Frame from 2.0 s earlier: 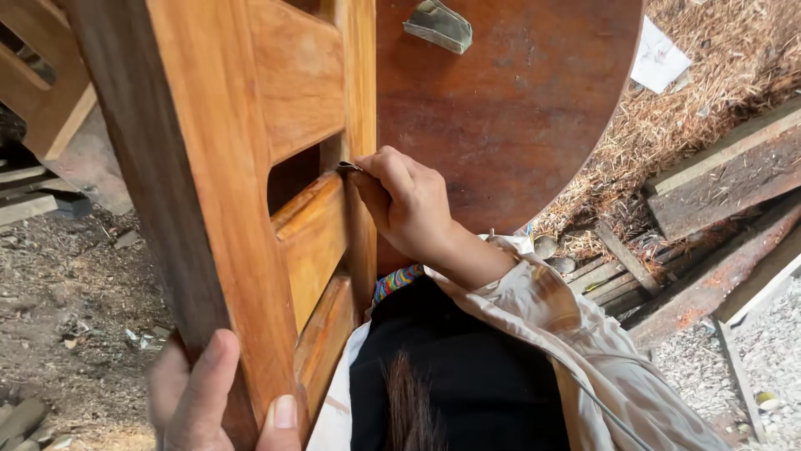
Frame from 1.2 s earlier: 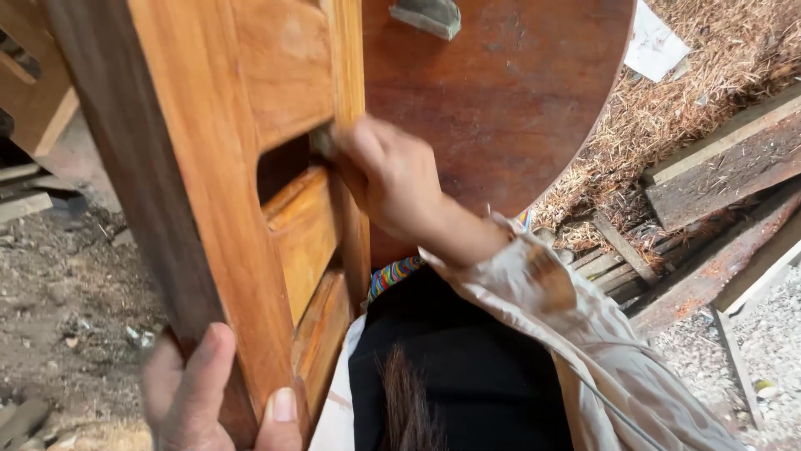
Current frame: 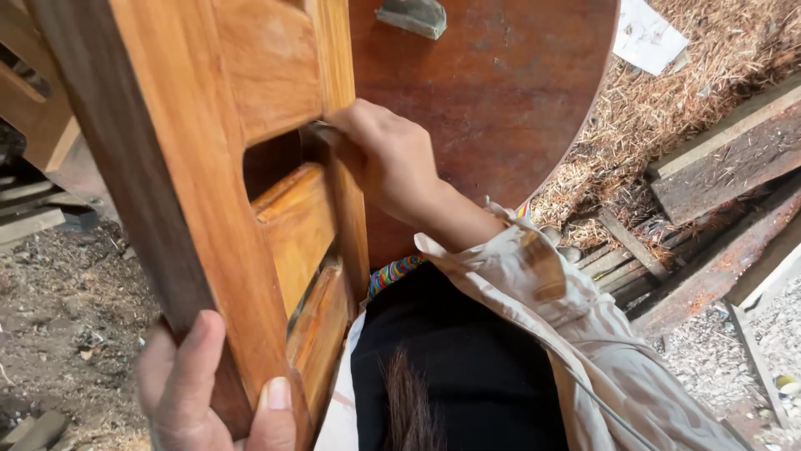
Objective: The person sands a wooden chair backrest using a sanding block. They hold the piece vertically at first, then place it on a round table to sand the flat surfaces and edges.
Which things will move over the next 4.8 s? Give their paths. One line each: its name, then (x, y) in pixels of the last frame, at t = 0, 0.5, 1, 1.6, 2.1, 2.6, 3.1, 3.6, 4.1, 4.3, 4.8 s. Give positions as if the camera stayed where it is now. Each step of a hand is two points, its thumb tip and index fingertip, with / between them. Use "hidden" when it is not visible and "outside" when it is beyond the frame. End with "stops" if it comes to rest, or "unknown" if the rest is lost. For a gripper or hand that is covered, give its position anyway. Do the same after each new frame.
slatted wooden chair backrest: (295, 236) (290, 234) (269, 235) (267, 235) (272, 237) (274, 234) (274, 231) (278, 232) stops
dark gray sandpaper piece: (320, 130) (359, 167) (415, 153) (404, 137) (384, 133) (407, 140) (413, 161) (392, 153) (347, 152) (316, 148) (322, 156)
left hand: (277, 387)/(209, 333) (253, 391)/(184, 339) (216, 385)/(112, 333) (213, 385)/(108, 326) (220, 383)/(117, 322) (224, 375)/(127, 315) (226, 380)/(133, 318) (233, 379)/(153, 314) (237, 382)/(157, 321) (241, 383)/(166, 322) (248, 383)/(181, 322)
right hand: (329, 133)/(330, 126) (391, 150)/(316, 136) (414, 132)/(375, 124) (421, 137)/(384, 108) (391, 152)/(397, 139) (405, 141)/(410, 144) (432, 148)/(405, 128) (408, 123)/(357, 125) (338, 156)/(345, 145) (326, 158)/(323, 143) (328, 163)/(331, 152)

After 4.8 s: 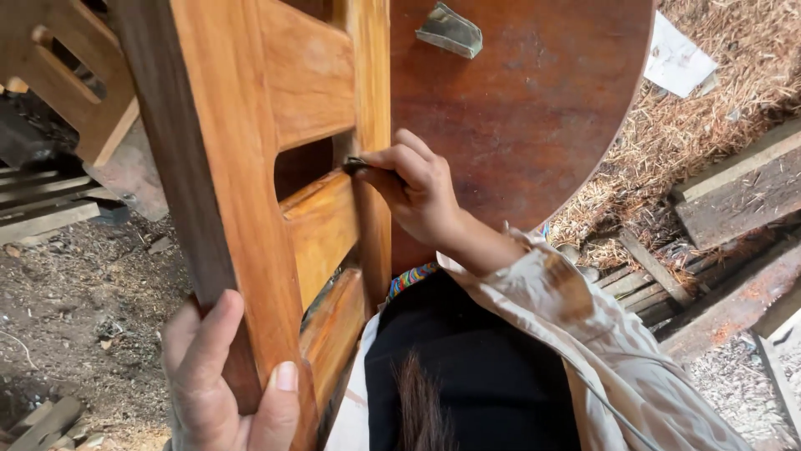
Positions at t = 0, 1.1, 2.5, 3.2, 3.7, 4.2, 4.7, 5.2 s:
dark gray sandpaper piece: (357, 164) (421, 169) (344, 163) (321, 163) (307, 167) (341, 154) (387, 167) (464, 183)
left hand: (283, 372)/(228, 310) (264, 370)/(181, 304) (275, 371)/(209, 308) (284, 371)/(221, 309) (285, 376)/(225, 311) (261, 375)/(193, 307) (262, 369)/(184, 296) (259, 365)/(180, 297)
right hand: (362, 171)/(366, 161) (405, 163)/(398, 146) (363, 169)/(351, 157) (361, 159)/(357, 146) (343, 150)/(335, 144) (371, 156)/(366, 144) (393, 165)/(397, 164) (389, 173)/(340, 154)

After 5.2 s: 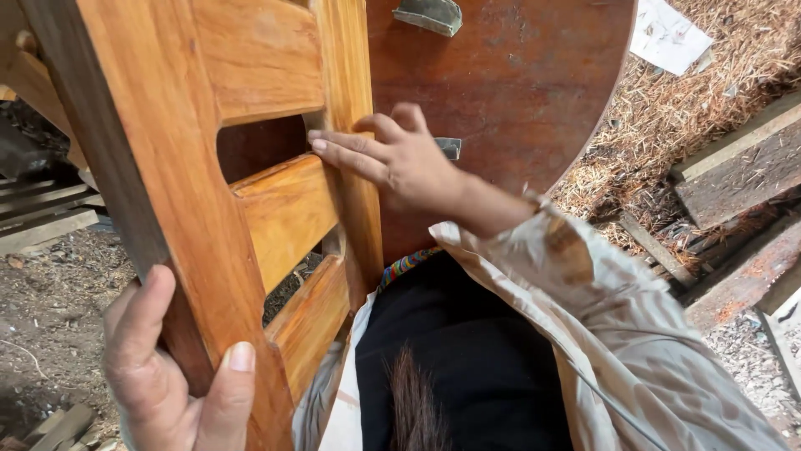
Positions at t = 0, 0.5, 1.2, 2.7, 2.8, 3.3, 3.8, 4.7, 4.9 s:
dark gray sandpaper piece: (446, 148) (446, 148) (334, 133) (315, 136) (317, 132) (328, 139) (329, 133) (409, 190) (409, 190)
left hand: (239, 350)/(153, 282) (238, 352)/(155, 282) (261, 355)/(190, 288) (255, 358)/(187, 283) (253, 355)/(188, 279) (251, 356)/(183, 279) (250, 358)/(175, 277) (249, 358)/(175, 278) (263, 360)/(191, 279)
right hand: (373, 158)/(321, 140) (407, 135)/(402, 121) (368, 159)/(342, 133) (332, 131)/(319, 129) (342, 147)/(320, 134) (346, 156)/(326, 138) (349, 128)/(331, 120) (404, 68)/(409, 25) (416, 43)/(421, 27)

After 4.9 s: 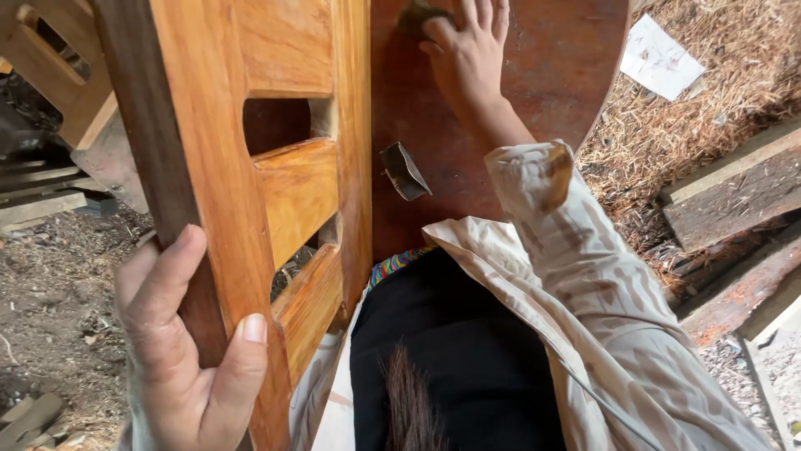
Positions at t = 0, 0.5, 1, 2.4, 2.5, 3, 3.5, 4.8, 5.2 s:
slatted wooden chair backrest: (298, 195) (295, 195) (302, 201) (308, 199) (311, 200) (297, 203) (280, 202) (253, 243) (265, 265)
folded gray-green sandpaper piece: (423, 18) (363, 117) (334, 113) (331, 110) (359, 142) (347, 107) (336, 106) (324, 238) (319, 229)
left hand: (250, 330)/(185, 241) (254, 324)/(194, 235) (268, 330)/(224, 247) (267, 323)/(221, 237) (268, 320)/(223, 234) (245, 321)/(194, 231) (216, 311)/(158, 219) (224, 283)/(152, 208) (244, 301)/(183, 225)
right hand: (423, 44)/(429, 29) (383, 141)/(364, 111) (347, 115)/(343, 112) (356, 139)/(328, 119) (368, 142)/(369, 156) (366, 98)/(322, 103) (341, 133)/(320, 106) (355, 234)/(324, 217) (353, 220)/(316, 215)

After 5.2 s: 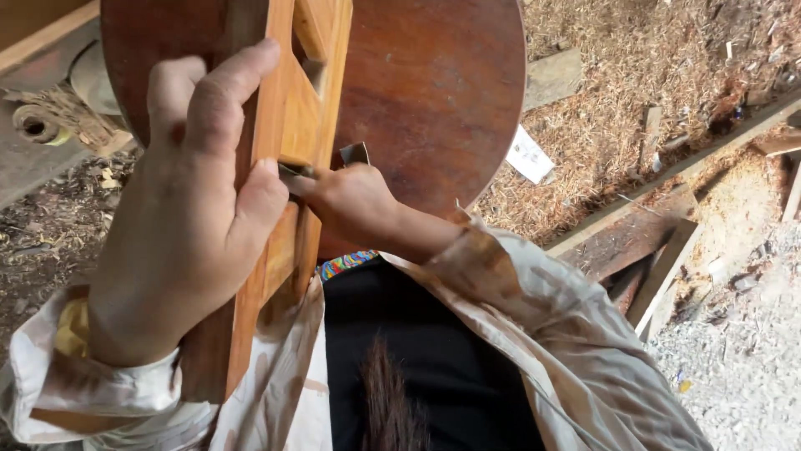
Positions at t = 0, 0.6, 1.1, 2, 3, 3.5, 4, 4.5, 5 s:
slatted wooden chair backrest: (298, 119) (292, 122) (278, 120) (259, 156) (265, 115) (216, 119) (184, 122) (162, 124) (230, 151)
folded gray-green sandpaper piece: (295, 170) (336, 169) hidden hidden (359, 132) (320, 179) (411, 137) (491, 166) (505, 149)
left hand: (257, 166)/(248, 45) (266, 165)/(263, 50) (238, 147)/(221, 44) (237, 157)/(240, 73) (202, 141)/(181, 137) unknown
right hand: (311, 193)/(277, 180) (345, 207)/(323, 190) (331, 180)/(323, 187) (330, 197)/(336, 197) (344, 151)/(335, 147) (314, 204)/(296, 186) (412, 168)/(399, 142) (476, 170)/(487, 151) (494, 154)/(499, 141)

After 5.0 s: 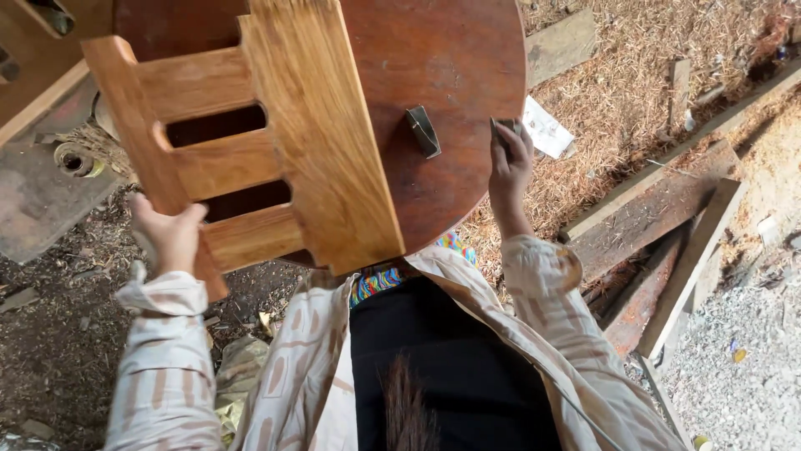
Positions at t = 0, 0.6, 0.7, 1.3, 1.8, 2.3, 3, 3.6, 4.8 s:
slatted wooden chair backrest: (238, 163) (276, 158) (271, 156) (277, 151) (277, 151) (277, 151) (297, 140) (297, 157) (295, 150)
dark gray sandpaper piece: (423, 132) (423, 132) (459, 136) (454, 178) (414, 185) (415, 214) (409, 156) outside (359, 61)
folded gray-green sandpaper piece: (506, 133) (466, 88) stops
left hand: (201, 207)/(156, 198) (386, 216)/(381, 183) (427, 233)/(427, 197) (365, 136)/(359, 109) (410, 178)/(399, 172) (410, 188)/(412, 184) (296, 60)/(247, 21) (286, 120)/(239, 78) (282, 113)/(236, 71)
right hand: (493, 140)/(497, 126) (436, 137)/(439, 131) (469, 131)/(463, 129) (465, 174)/(458, 163) (419, 189)/(436, 180) (418, 205)/(423, 196) (411, 186)/(411, 161) (329, 43)/(317, 10) (362, 108)/(352, 80)

